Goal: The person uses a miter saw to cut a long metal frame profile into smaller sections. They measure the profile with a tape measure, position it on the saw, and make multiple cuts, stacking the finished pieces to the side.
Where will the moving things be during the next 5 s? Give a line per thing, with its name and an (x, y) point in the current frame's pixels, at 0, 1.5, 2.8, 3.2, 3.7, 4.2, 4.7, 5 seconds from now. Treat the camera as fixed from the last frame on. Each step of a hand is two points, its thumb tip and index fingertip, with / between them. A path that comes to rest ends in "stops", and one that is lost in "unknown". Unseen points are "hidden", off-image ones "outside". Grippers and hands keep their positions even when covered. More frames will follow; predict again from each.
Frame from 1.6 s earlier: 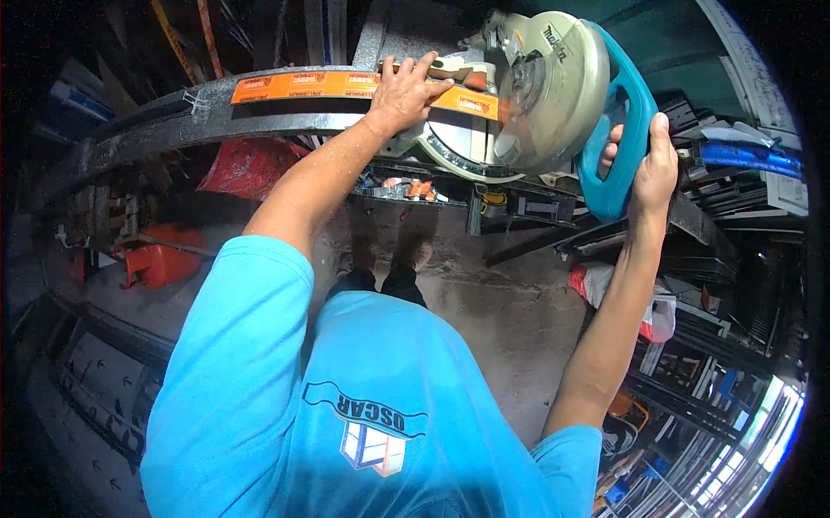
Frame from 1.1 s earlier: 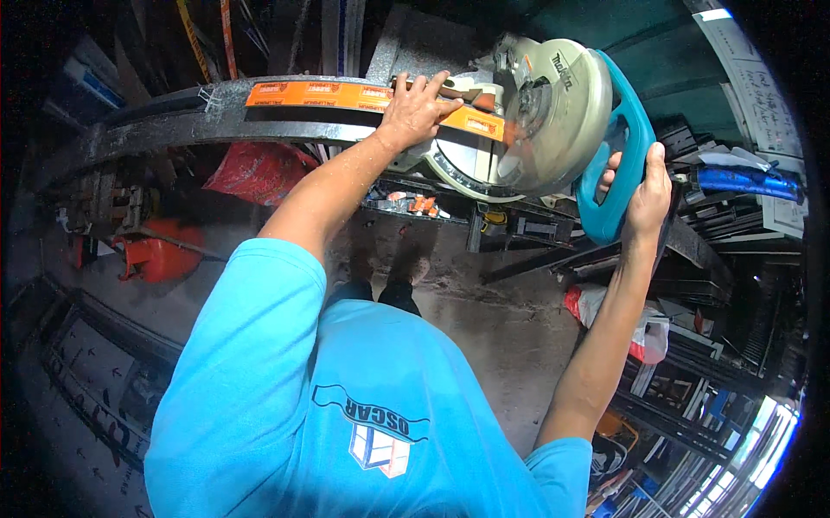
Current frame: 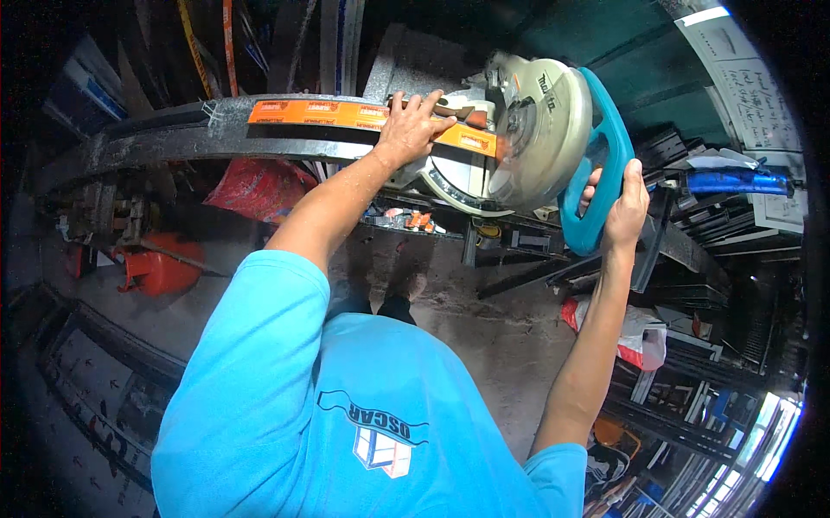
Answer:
black metal profile with orange film: (371, 118) (352, 120) (392, 110) (392, 110) (392, 110) (391, 110) (390, 109) (384, 113)
miter saw head with teal handle: (560, 140) (581, 114) (543, 84) (543, 86) (544, 87) (545, 87) (552, 87) (567, 114)
left hand: (430, 137)/(454, 121) (280, 112)/(278, 112) (393, 128)/(424, 110) (395, 128)/(425, 109) (389, 125)/(424, 109) (391, 125)/(423, 109) (394, 128)/(424, 109) (401, 131)/(430, 113)
right hand: (638, 161)/(603, 171) (668, 61)/(624, 89) (649, 7)/(621, 18) (646, 8)/(618, 19) (646, 8)/(619, 21) (648, 8)/(620, 23) (649, 7)/(619, 23) (665, 41)/(626, 56)

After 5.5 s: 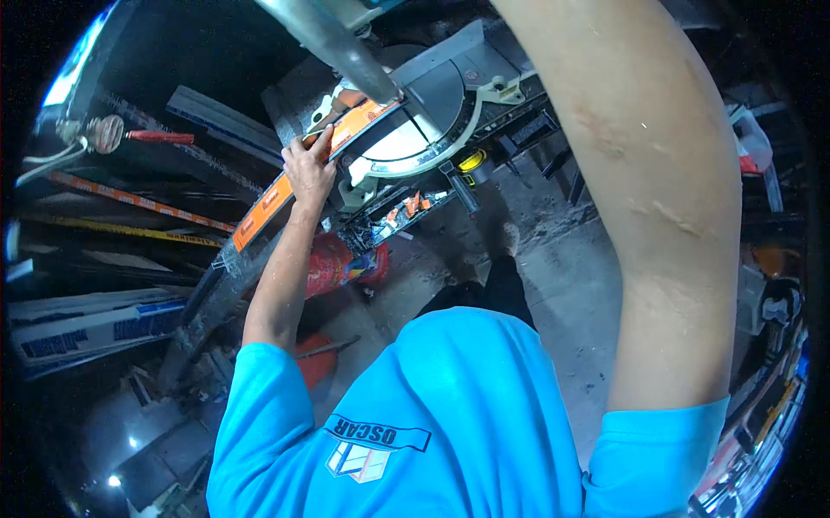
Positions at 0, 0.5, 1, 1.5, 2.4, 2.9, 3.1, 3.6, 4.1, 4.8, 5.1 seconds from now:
black metal profile with orange film: (311, 153) (313, 152) (308, 165) (312, 166) (311, 155) (319, 156) (310, 168) stops
miter saw head with teal handle: (335, 32) (333, 33) (354, 40) (357, 33) (348, 45) (372, 49) (377, 37) stops

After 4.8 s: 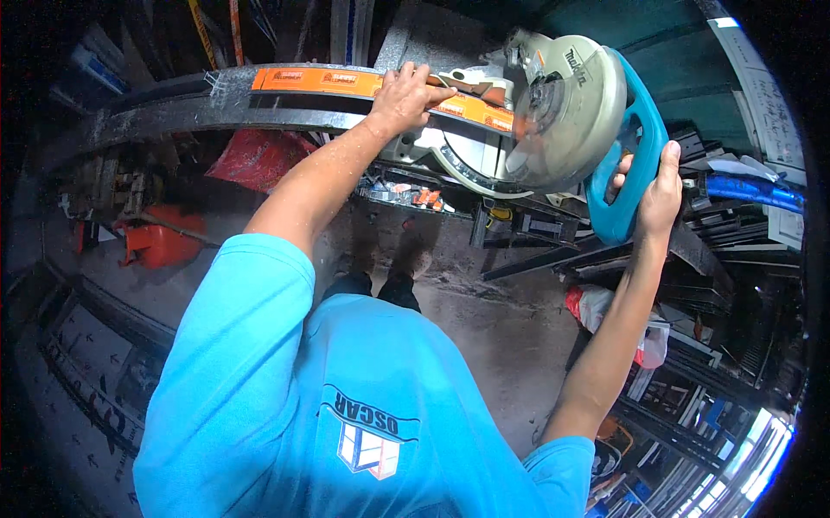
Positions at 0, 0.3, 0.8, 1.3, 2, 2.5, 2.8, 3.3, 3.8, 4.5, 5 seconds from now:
black metal profile with orange film: (383, 88) (383, 87) (382, 87) (380, 88) (381, 88) (380, 89) (384, 91) (366, 133) (431, 139) (455, 195) (472, 221)
miter saw head with teal handle: (590, 120) (589, 121) (587, 122) (585, 122) (585, 123) (587, 115) (600, 100) (629, 75) stops
left hand: (426, 107)/(455, 90) (425, 107)/(454, 91) (425, 107)/(455, 91) (425, 107)/(455, 91) (426, 107)/(454, 92) (423, 107)/(451, 93) (426, 105)/(451, 91) (357, 145)/(400, 114) (442, 154)/(437, 122) (465, 187)/(455, 178) (488, 207)/(479, 198)
right hand: (677, 145)/(632, 157) (678, 145)/(632, 155) (676, 147)/(631, 155) (673, 150)/(631, 157) (671, 152)/(629, 159) (676, 129)/(634, 149) (696, 79)/(655, 102) (710, 144)/(719, 132) (407, 210)/(423, 176) (569, 138)/(610, 94) (628, 78)/(627, 24)

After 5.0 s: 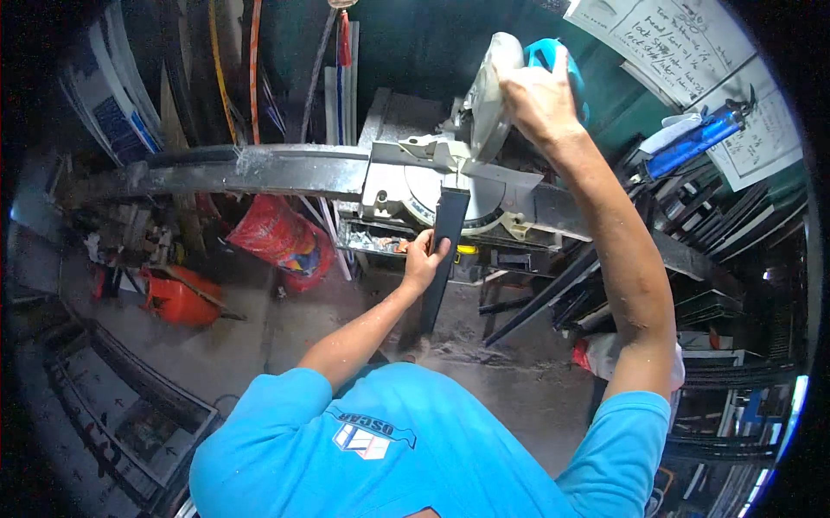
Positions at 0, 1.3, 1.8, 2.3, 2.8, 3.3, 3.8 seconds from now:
black metal profile with orange film: (441, 256) (452, 266) (454, 275) (458, 273) (451, 282) stops
miter saw head with teal handle: (508, 88) (502, 87) (511, 86) (512, 88) (508, 101) (505, 128) (507, 131)
left hand: (450, 241)/(445, 238) (459, 235)/(457, 237) (460, 236)/(453, 246) (467, 236)/(460, 243) (460, 241)/(452, 249) stops
right hand: (512, 95)/(495, 56) (518, 94)/(509, 50) (526, 66)/(537, 61) (522, 67)/(521, 74) (516, 97)/(522, 77) (503, 118)/(551, 78) (505, 124)/(553, 83)

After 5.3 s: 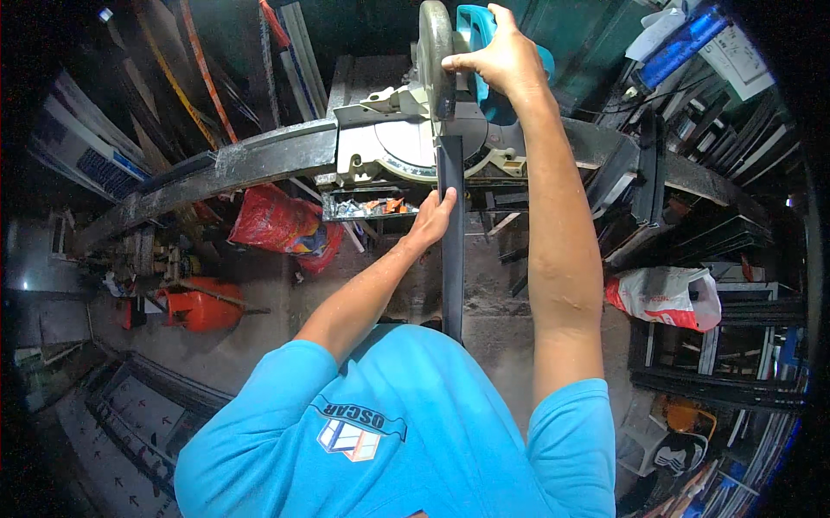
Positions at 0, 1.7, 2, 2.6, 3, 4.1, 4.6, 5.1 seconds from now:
black metal profile with orange film: (453, 234) (454, 234) (453, 234) (453, 234) (453, 235) (388, 225) (406, 240) (433, 213)
miter saw head with teal handle: (456, 65) (457, 68) (455, 70) (456, 72) (455, 73) (457, 48) (430, 22) (430, 22)
left hand: (451, 188)/(448, 203) (454, 189)/(450, 205) (453, 189)/(449, 206) (452, 190)/(449, 205) (452, 189)/(450, 202) (342, 186)/(366, 187) (353, 233)/(375, 237) (441, 229)/(430, 196)
right hand: (451, 61)/(497, 6) (448, 77)/(497, 20) (446, 80)/(497, 23) (446, 85)/(495, 30) (447, 86)/(497, 30) (456, 29)/outside (425, 253)/(431, 214) (403, 218)/(439, 186)

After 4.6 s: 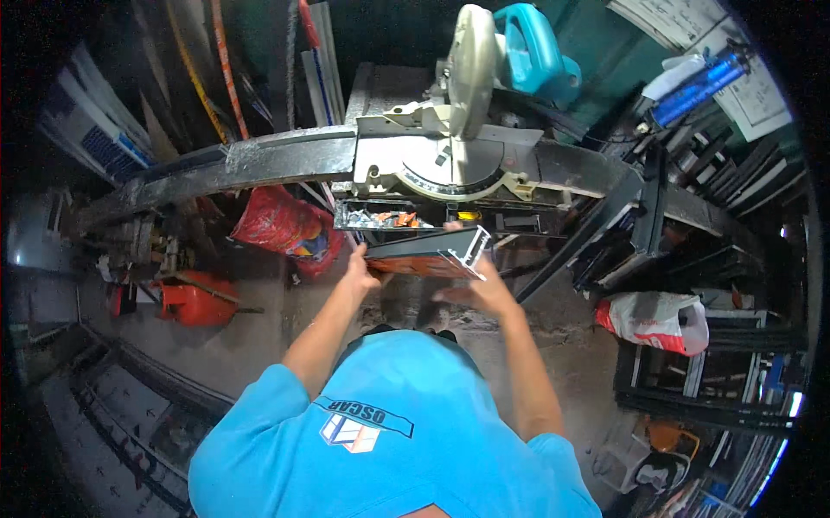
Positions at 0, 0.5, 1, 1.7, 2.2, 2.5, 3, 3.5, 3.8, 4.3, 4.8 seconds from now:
black metal profile with orange film: (418, 254) (450, 231) (463, 243) (461, 247) (465, 249) (463, 247) (458, 247) (463, 247) (470, 248) (461, 249) (461, 251)
miter saw head with teal handle: (490, 65) (490, 65) (490, 65) (488, 39) (501, 40) (496, 42) (498, 40) (496, 52) (497, 59) (501, 62) (501, 80)
left hand: (361, 240)/(382, 246) (455, 247)/(447, 214) (465, 214)/(461, 218) (470, 220)/(463, 227) (476, 224)/(470, 227) (473, 221)/(465, 223) (468, 213)/(460, 220) (471, 209)/(468, 220) (478, 209)/(475, 220) (468, 213)/(463, 221) (469, 214)/(462, 221)
right hand: (443, 270)/(450, 232) (425, 235)/(458, 205) (470, 106)/(492, 42) (497, 51)/(492, 7) (507, 24)/(530, 11) (494, 23)/(513, 12) (490, 20)/outside (497, 35)/(504, 35) (494, 47)/(507, 22) (494, 48)/(509, 21) (491, 67)/(536, 24)

